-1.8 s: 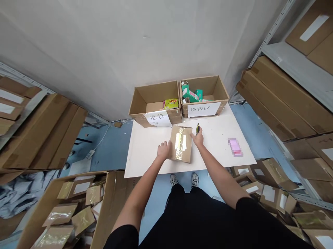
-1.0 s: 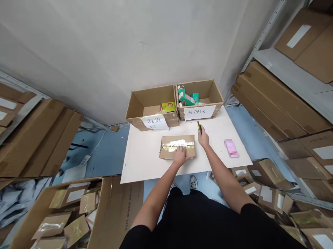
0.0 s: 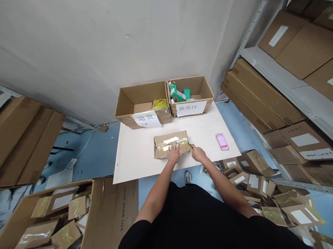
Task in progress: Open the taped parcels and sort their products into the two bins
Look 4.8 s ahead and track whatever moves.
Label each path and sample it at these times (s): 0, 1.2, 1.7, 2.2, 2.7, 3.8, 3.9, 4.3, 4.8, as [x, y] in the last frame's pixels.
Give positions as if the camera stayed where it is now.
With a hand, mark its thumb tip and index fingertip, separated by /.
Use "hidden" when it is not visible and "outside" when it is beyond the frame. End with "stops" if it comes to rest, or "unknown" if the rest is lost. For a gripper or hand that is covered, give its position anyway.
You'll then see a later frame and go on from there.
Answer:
larger taped cardboard parcel: [171, 145] [171, 148] [149, 141] [139, 143] [155, 143] [157, 142] [157, 142] [159, 141] [167, 145]
yellow and black utility knife: [191, 147] [190, 142] [157, 134] [150, 144] [157, 145] [162, 140] [164, 143] [171, 152] [188, 145]
left hand: [184, 151]/[180, 143] [164, 150]/[159, 142] [143, 149]/[140, 146] [141, 152]/[134, 146] [142, 153]/[141, 147] [157, 151]/[154, 139] [157, 151]/[154, 139] [156, 149]/[152, 139] [172, 154]/[163, 147]
right hand: [193, 153]/[191, 147] [183, 141]/[191, 139] [155, 132]/[158, 134] [148, 140]/[152, 144] [153, 143]/[157, 145] [162, 146]/[160, 141] [164, 151]/[163, 145] [174, 155]/[172, 150] [187, 149]/[187, 143]

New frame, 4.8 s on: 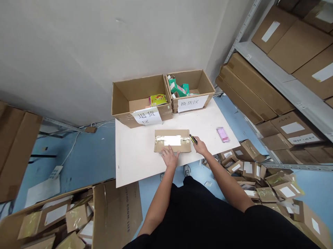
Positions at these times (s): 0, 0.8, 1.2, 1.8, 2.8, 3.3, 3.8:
larger taped cardboard parcel: [172, 141] [172, 138] [173, 138] [177, 138] [180, 134] [179, 135] [169, 137]
yellow and black utility knife: [194, 140] [196, 143] [191, 141] [193, 122] [201, 134] [200, 141] [200, 138]
left hand: [179, 150]/[168, 144] [178, 147]/[168, 143] [172, 140]/[167, 134] [169, 144]/[166, 138] [189, 145]/[187, 136] [187, 145]/[186, 137] [179, 146]/[176, 138]
right hand: [193, 144]/[192, 138] [197, 146]/[195, 141] [187, 144]/[193, 138] [187, 127]/[196, 122] [202, 137]/[201, 132] [202, 143]/[199, 139] [203, 137]/[204, 137]

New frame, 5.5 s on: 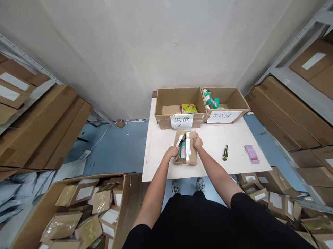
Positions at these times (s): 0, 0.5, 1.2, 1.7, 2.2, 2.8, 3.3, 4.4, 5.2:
larger taped cardboard parcel: [186, 147] [187, 148] [188, 149] [187, 149] [185, 148] [186, 148] [187, 147] [165, 147] [163, 146]
green product carton: [183, 149] [183, 149] [183, 149] [183, 149] [183, 149] [184, 152] [185, 150] [201, 146] [201, 144]
left hand: [179, 148]/[178, 153] [180, 149]/[179, 153] [178, 149]/[174, 154] [185, 135]/[181, 131] [174, 142]/[177, 136] [180, 166]/[181, 164] [180, 164]/[181, 165] [173, 154]/[175, 150] [198, 145]/[199, 138]
right hand: [191, 138]/[195, 134] [190, 143]/[193, 135] [199, 145]/[200, 145] [192, 151]/[199, 145] [196, 150]/[201, 143] [182, 149]/[184, 144] [184, 151]/[185, 148] [200, 151]/[201, 143] [203, 149]/[204, 144]

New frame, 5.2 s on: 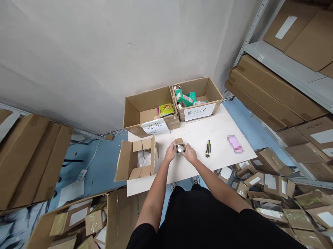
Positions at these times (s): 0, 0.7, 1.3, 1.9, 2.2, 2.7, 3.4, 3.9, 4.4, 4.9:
white tumbler with lid: [180, 148] [178, 143] [172, 142] [176, 133] [178, 130] [178, 130] [174, 141] [180, 149] hidden hidden
left hand: [175, 149]/[176, 141] [182, 157]/[177, 144] [180, 142]/[169, 120] [181, 130]/[162, 110] [180, 127]/[160, 107] [180, 125]/[161, 106] [176, 140]/[173, 127] [181, 150]/[179, 143] [181, 153]/[180, 146] [181, 156]/[181, 149]
right hand: [182, 152]/[183, 146] [181, 139]/[184, 135] [174, 144]/[177, 127] [177, 148]/[184, 120] [177, 149]/[184, 119] [177, 145]/[186, 119] [183, 146]/[184, 140] [184, 145]/[186, 149] [184, 152]/[185, 149] [183, 154]/[184, 148]

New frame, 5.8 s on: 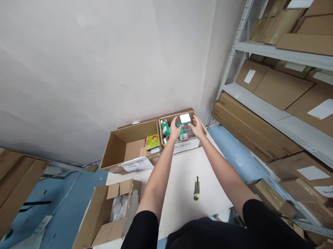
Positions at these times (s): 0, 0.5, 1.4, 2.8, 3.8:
larger taped cardboard parcel: [113, 213] [113, 213] [130, 211] hidden hidden
green product carton: [185, 120] [185, 132] stops
right hand: [188, 124]/[192, 117] [176, 143]/[178, 133] [140, 234]/[139, 234] outside outside

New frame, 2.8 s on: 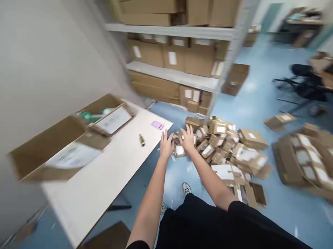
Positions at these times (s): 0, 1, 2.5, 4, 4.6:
yellow and black utility knife: [142, 140] [142, 140] [142, 140] [129, 141] [115, 159]
small taped parcel with white label: hidden outside [46, 226] [119, 162] [116, 161]
left hand: [173, 143]/[173, 134] outside [62, 240]/[47, 232] [120, 172]/[111, 162] [121, 169]/[111, 160]
right hand: [181, 138]/[181, 129] outside [77, 222]/[57, 222] [132, 144]/[132, 141] [121, 162]/[118, 159]

